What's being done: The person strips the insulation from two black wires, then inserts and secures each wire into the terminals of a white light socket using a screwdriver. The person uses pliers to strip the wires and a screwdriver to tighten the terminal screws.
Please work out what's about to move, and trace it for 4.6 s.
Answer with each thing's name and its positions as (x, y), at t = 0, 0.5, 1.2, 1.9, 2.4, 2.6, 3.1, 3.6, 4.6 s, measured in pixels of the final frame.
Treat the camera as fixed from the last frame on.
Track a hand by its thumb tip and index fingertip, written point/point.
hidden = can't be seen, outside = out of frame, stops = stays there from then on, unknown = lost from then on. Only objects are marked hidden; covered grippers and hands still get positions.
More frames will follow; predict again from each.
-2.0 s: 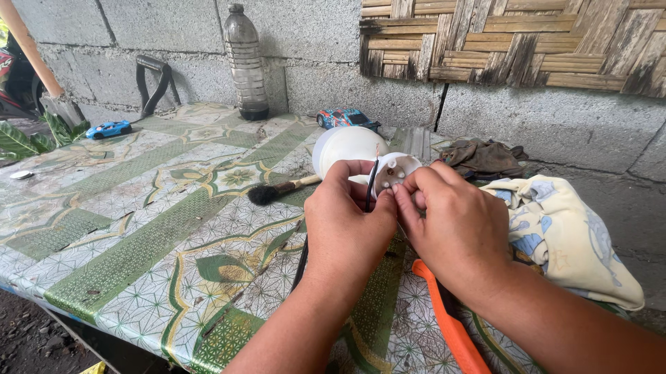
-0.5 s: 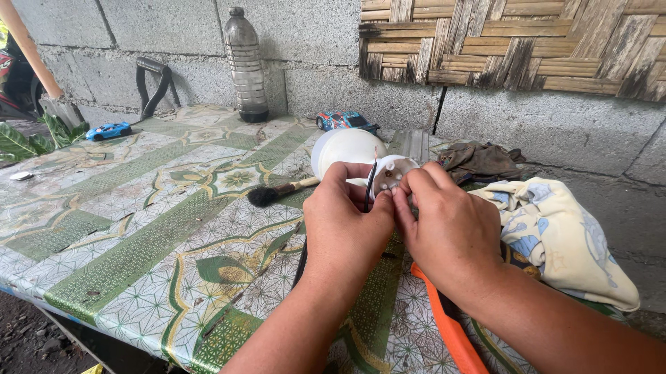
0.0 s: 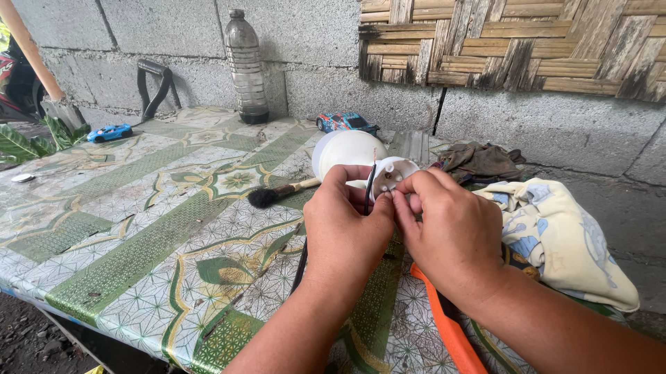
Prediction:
white light socket with bulb: (371, 167) (371, 170) (362, 166) (364, 167) (364, 167) (364, 168) (360, 167) (354, 168) (350, 168)
black two-strand wire: (367, 202) (364, 199) (350, 196) (353, 196) stops
black and yellow screwdriver: (514, 258) (458, 227) (515, 274) (484, 299) (486, 299) (490, 291) (493, 278) (499, 268) (490, 274)
left hand: (386, 197)/(370, 179) (382, 198)/(367, 181) (372, 190)/(352, 173) (373, 193)/(355, 176) (373, 193)/(354, 178) (376, 195)/(357, 180) (378, 198)/(359, 180) (374, 196)/(359, 179) (369, 195)/(356, 181)
right hand: (396, 196)/(406, 197) (444, 234)/(474, 217) (521, 257)/(519, 298) (482, 280)/(493, 332) (484, 270)/(482, 333) (489, 261)/(490, 317) (483, 280)/(499, 289) (523, 246)/(484, 283) (501, 259)/(506, 302)

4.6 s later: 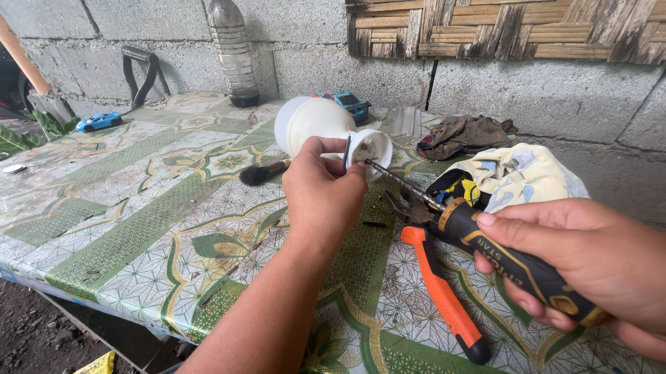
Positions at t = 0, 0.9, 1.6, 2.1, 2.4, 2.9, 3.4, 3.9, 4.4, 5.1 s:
white light socket with bulb: (339, 138) (349, 137) stops
black and yellow screwdriver: (476, 232) (481, 225) (482, 226) (486, 223) (501, 217) (484, 224) (479, 225) (480, 225) (473, 227) (474, 226)
right hand: (488, 219)/(494, 261) (499, 215)/(492, 246) (491, 217)/(503, 260) (494, 216)/(508, 259) (511, 215)/(529, 254) (488, 231)/(508, 253) (485, 231)/(499, 246) (483, 247)/(493, 241) (472, 249)/(482, 240) (465, 236)/(487, 256)

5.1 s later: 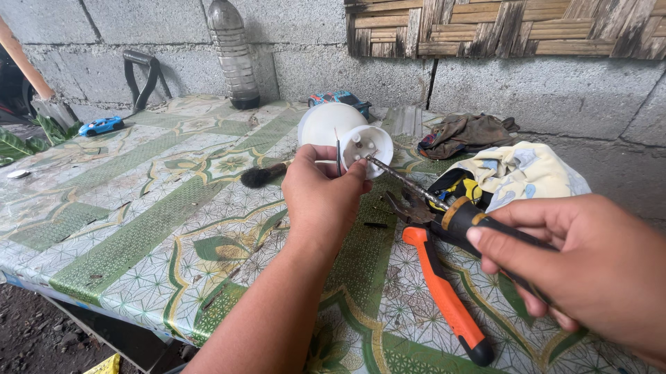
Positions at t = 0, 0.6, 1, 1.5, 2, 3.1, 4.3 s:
white light socket with bulb: (349, 140) (348, 141) (350, 142) (347, 140) (352, 142) (364, 144) (369, 139)
black two-strand wire: (338, 168) (349, 168) (341, 170) (334, 165) (338, 168) (354, 163) hidden
black and yellow screwdriver: (473, 226) (485, 232) (480, 232) (513, 197) (483, 186) (459, 215) (459, 215)
left hand: (363, 161)/(344, 157) (366, 169)/(352, 166) (360, 170)/(345, 168) (363, 163)/(339, 158) (371, 167)/(339, 163) (354, 162)/(356, 153) (366, 152)/(355, 138)
right hand: (466, 236)/(488, 256) (495, 220)/(499, 259) (492, 213)/(475, 252) (528, 184)/(523, 225) (485, 203)/(506, 189) (387, 139)/(376, 142) (375, 112)/(364, 121)

